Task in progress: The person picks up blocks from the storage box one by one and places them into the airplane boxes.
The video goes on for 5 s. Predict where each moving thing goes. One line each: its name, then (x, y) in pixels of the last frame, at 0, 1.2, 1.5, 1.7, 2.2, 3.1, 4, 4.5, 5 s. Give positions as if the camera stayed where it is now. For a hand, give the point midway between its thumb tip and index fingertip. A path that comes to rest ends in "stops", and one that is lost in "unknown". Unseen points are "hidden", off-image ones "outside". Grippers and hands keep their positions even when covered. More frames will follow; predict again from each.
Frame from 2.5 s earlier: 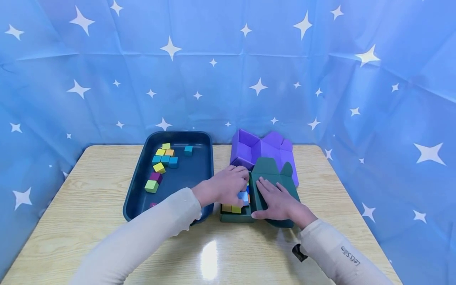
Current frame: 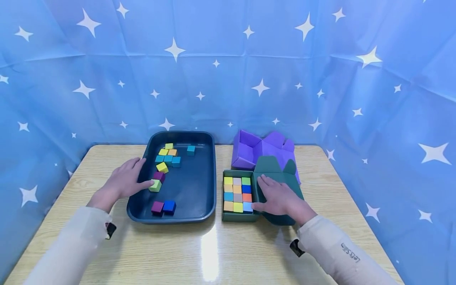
green cardboard box: (257, 196) (259, 197) (266, 203) (270, 206) (285, 208) (307, 205) (321, 202) (324, 201) (328, 199)
right hand: (260, 192) (240, 192) (245, 198) (251, 200) (270, 203) (295, 201) (311, 199) (314, 198) (317, 194)

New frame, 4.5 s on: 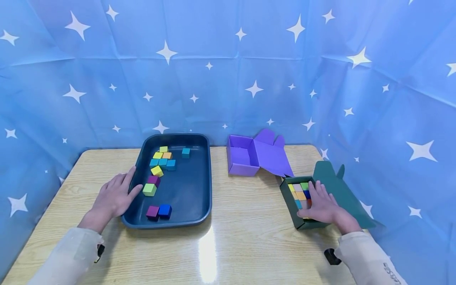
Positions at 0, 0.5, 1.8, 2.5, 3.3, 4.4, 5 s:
green cardboard box: (319, 200) (323, 198) (316, 195) (316, 196) (316, 195) (314, 187) (307, 172)
purple cardboard box: (256, 156) (256, 156) (256, 156) (256, 156) (251, 155) (236, 157) (236, 157)
right hand: (309, 197) (312, 193) (305, 188) (306, 188) (307, 191) (304, 183) (297, 167)

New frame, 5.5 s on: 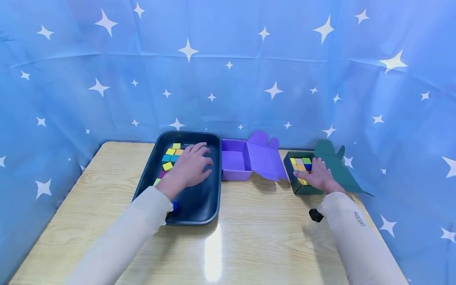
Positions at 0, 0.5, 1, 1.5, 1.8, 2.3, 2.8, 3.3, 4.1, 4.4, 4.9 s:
purple cardboard box: (250, 158) (250, 158) (250, 158) (250, 158) (250, 158) (250, 159) (249, 159) (249, 160) (250, 178) (251, 184) (256, 190)
dark blue plastic tray: (181, 177) (181, 177) (181, 177) (181, 177) (175, 177) (174, 176) (173, 175) (173, 175) (172, 175) (172, 176) (169, 176)
left hand: (218, 168) (179, 168) (151, 173) (148, 173) (145, 171) unknown

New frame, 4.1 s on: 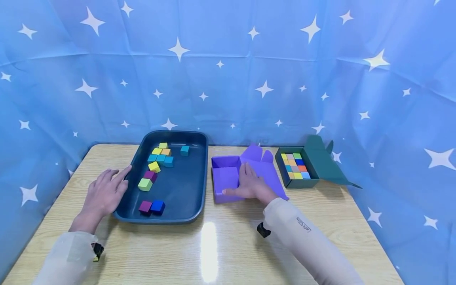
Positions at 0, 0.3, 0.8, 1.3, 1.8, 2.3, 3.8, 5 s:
purple cardboard box: (244, 177) (245, 182) (249, 188) stops
teal block: (185, 150) (185, 150) (185, 150) (185, 150) (185, 150) (187, 152) (205, 150) (225, 178)
left hand: (133, 172) (133, 172) (131, 174) (139, 165) (180, 152) (187, 152) (208, 152) (229, 174)
right hand: (239, 176) (242, 183) (246, 188) unknown

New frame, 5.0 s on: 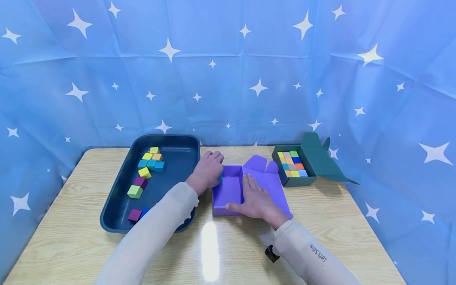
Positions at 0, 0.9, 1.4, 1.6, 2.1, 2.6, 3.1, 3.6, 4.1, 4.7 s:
teal block: (160, 166) (160, 166) (160, 166) (160, 166) (160, 166) (160, 166) (163, 166) (176, 159) (208, 161) (228, 172)
left hand: (225, 175) (224, 173) (177, 158) (168, 161) (166, 164) (165, 164) (167, 167) (181, 160) (213, 162) (235, 173)

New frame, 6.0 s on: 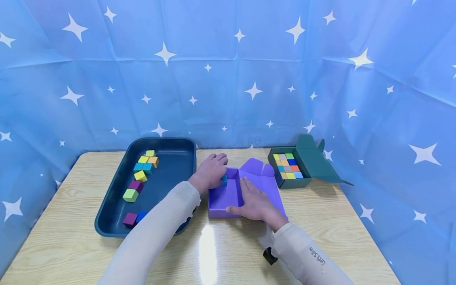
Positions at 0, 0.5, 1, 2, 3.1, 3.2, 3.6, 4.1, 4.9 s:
yellow block: (140, 177) (140, 177) (140, 177) (142, 176) (148, 168) (150, 166) (175, 160) (219, 164) (233, 176)
left hand: (229, 176) (202, 156) (156, 162) (143, 177) (150, 169) (152, 166) (178, 158) (223, 164) (237, 176)

